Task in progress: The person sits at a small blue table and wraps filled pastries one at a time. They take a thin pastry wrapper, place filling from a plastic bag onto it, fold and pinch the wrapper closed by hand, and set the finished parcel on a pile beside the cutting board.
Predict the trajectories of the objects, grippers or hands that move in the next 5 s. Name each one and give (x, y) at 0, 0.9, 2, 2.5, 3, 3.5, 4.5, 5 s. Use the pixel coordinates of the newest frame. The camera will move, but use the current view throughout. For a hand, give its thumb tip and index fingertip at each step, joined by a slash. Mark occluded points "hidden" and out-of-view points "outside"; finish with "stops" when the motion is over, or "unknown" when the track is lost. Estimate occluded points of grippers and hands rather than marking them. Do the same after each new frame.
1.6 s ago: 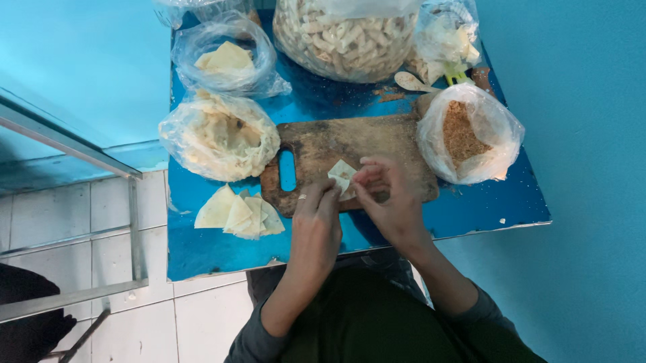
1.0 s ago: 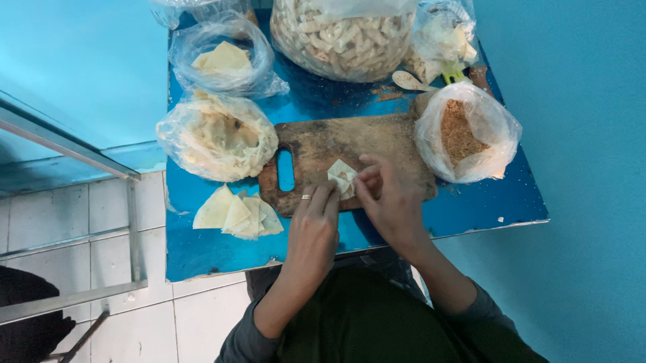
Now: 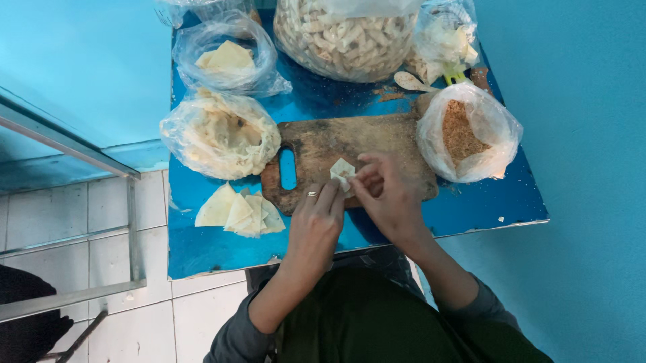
small filled pastry wrapper: (343, 173) (337, 167) (340, 162) (341, 160) (333, 160) (331, 150) (254, 211) (279, 218)
left hand: (334, 214)/(338, 188) (331, 189)/(336, 173) (333, 176)/(334, 162) (330, 175)/(334, 157) (265, 192)/(249, 170) (245, 221)/(228, 201) (253, 219)/(212, 199) (273, 225)/(235, 196)
right hand: (352, 182)/(363, 157) (349, 181)/(347, 165) (348, 170)/(349, 161) (349, 167)/(350, 151) (339, 152)/(326, 135) (336, 159)/(330, 134) (302, 151)/(267, 133) (315, 185)/(280, 194)

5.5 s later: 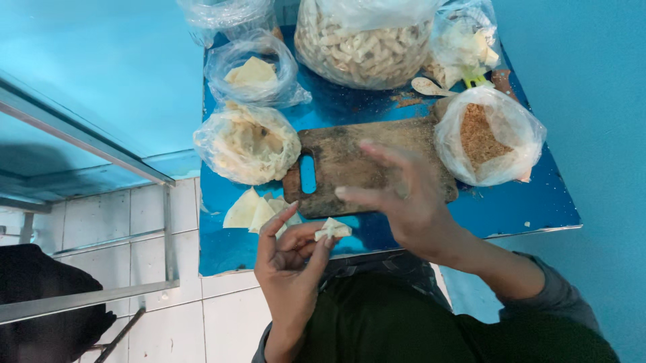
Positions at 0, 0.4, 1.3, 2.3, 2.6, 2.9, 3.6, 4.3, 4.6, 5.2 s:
small filled pastry wrapper: (333, 230) (343, 230) (352, 237) hidden hidden hidden hidden hidden hidden hidden
thin triangular pastry wrapper: hidden hidden hidden hidden hidden hidden (256, 210) (299, 220) (423, 154) (356, 201)
thin pale pastry wrapper: (262, 214) (262, 214) (262, 214) (262, 214) (262, 214) (262, 214) (249, 206) (293, 219) (421, 152) (353, 204)
left hand: (326, 240)/(293, 204) (334, 240)/(307, 208) (348, 244)/(336, 216) (287, 235)/(278, 212) (240, 251)/(226, 233) (218, 240)/(198, 232) (245, 210)/(248, 208) (278, 222)/(288, 217) (254, 226)/(254, 214) (336, 211)/(340, 202)
right hand: (378, 203)/(342, 193) (365, 240)/(353, 210) (368, 244)/(406, 191) outside unknown

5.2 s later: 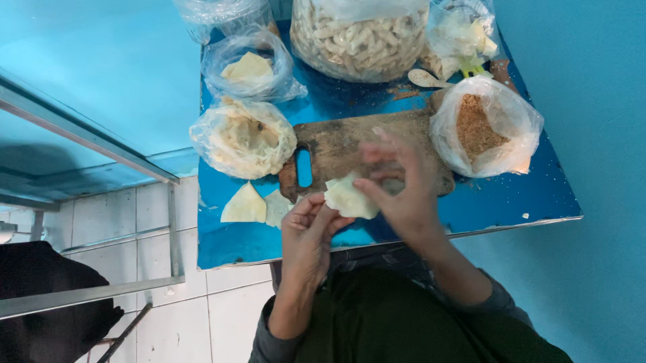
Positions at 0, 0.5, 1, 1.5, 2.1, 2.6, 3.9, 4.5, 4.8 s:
thin triangular pastry wrapper: (350, 195) (353, 184) (339, 168) (355, 156) stops
thin pale pastry wrapper: (347, 198) (342, 199) (281, 198) (313, 184) (347, 188) (367, 204) (369, 202) (357, 166) (356, 166)
left hand: (331, 204)/(336, 196) (320, 199)/(324, 194) (266, 211)/(266, 205) (290, 200)/(293, 193) (328, 197)/(328, 196) (357, 207)/(344, 170) (363, 208)/(360, 200) (351, 182)/(349, 173) (346, 191)/(343, 176)
right hand: (361, 184)/(376, 140) (367, 181)/(374, 145) (350, 175)/(345, 147) (376, 167)/(377, 139) (373, 187)/(378, 146) (379, 192)/(382, 152) (380, 203)/(383, 161) (363, 175)/(368, 135) (362, 174)/(368, 134)

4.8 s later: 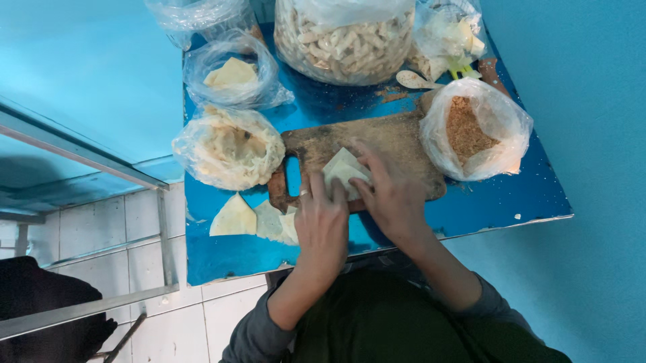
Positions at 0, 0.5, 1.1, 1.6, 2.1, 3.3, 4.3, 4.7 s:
left hand: (338, 199)/(334, 185) (351, 205)/(349, 181) (345, 206)/(342, 180) (345, 206)/(343, 178) (345, 203)/(345, 178) (326, 195)/(317, 195) (328, 191)/(322, 192) (333, 193)/(335, 184)
right hand: (352, 182)/(357, 141) (273, 147)/(252, 140) (350, 141)/(324, 149) (358, 178)/(334, 149) (445, 111)/(438, 70) (423, 145)/(438, 113) (374, 182)/(382, 152) (370, 187)/(379, 155)

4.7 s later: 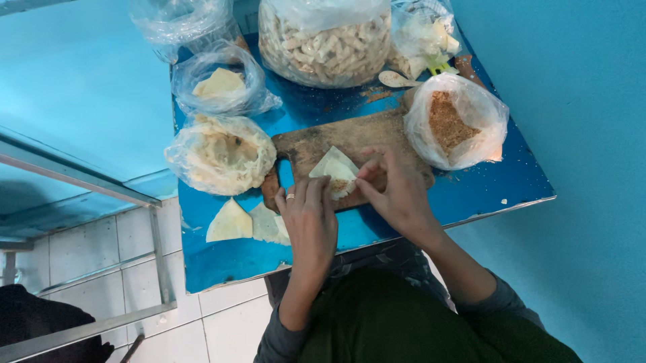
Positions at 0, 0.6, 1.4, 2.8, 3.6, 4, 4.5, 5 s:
thin pale pastry wrapper: (336, 175) (336, 174) (340, 176) (333, 166) (332, 160) (332, 156) (332, 154) (327, 157)
left hand: (325, 191)/(326, 182) (327, 187)/(326, 181) (330, 191)/(328, 186) (330, 182)/(325, 177) (326, 178)/(327, 171) (329, 173)/(328, 169) (328, 170)/(326, 164) (313, 177)/(313, 154)
right hand: (360, 183)/(366, 152) (357, 186)/(365, 158) (361, 187)/(378, 158) (341, 177)/(340, 155) (341, 175)/(340, 157) (340, 177)/(340, 163) (340, 171)/(338, 158) (335, 155)/(328, 144)

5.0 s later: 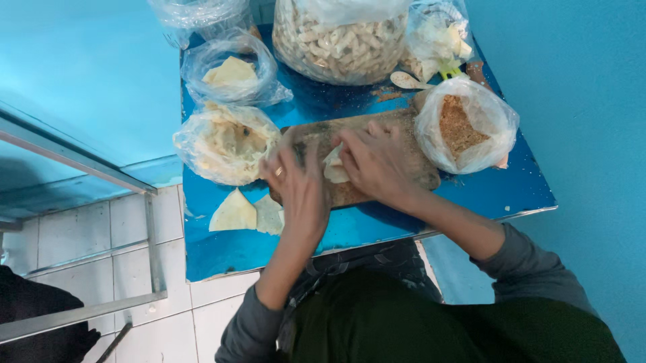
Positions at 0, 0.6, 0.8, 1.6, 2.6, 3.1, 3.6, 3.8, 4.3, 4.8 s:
thin triangular pastry wrapper: (336, 171) (336, 171) (336, 171) (336, 171) (336, 171) (336, 171) (336, 171) (336, 171) (336, 162) (347, 162)
thin pale pastry wrapper: (334, 154) hidden hidden (363, 189) hidden hidden hidden hidden hidden hidden
left hand: (319, 173)/(321, 150) (331, 191)/(327, 180) (331, 190)/(326, 182) (356, 193)/(352, 179) (322, 169)/(307, 161) (324, 167)/(320, 168) (319, 175)/(310, 166) (322, 173)/(314, 168) (319, 175)/(310, 164) (324, 170)/(321, 165)
right hand: (343, 152)/(336, 140) (348, 169)/(340, 149) (339, 170)/(331, 145) (368, 179)/(351, 161) outside (446, 146)/(440, 110) (448, 114)/(470, 77) (358, 156)/(368, 125) (357, 183)/(339, 153) (373, 168)/(380, 134)

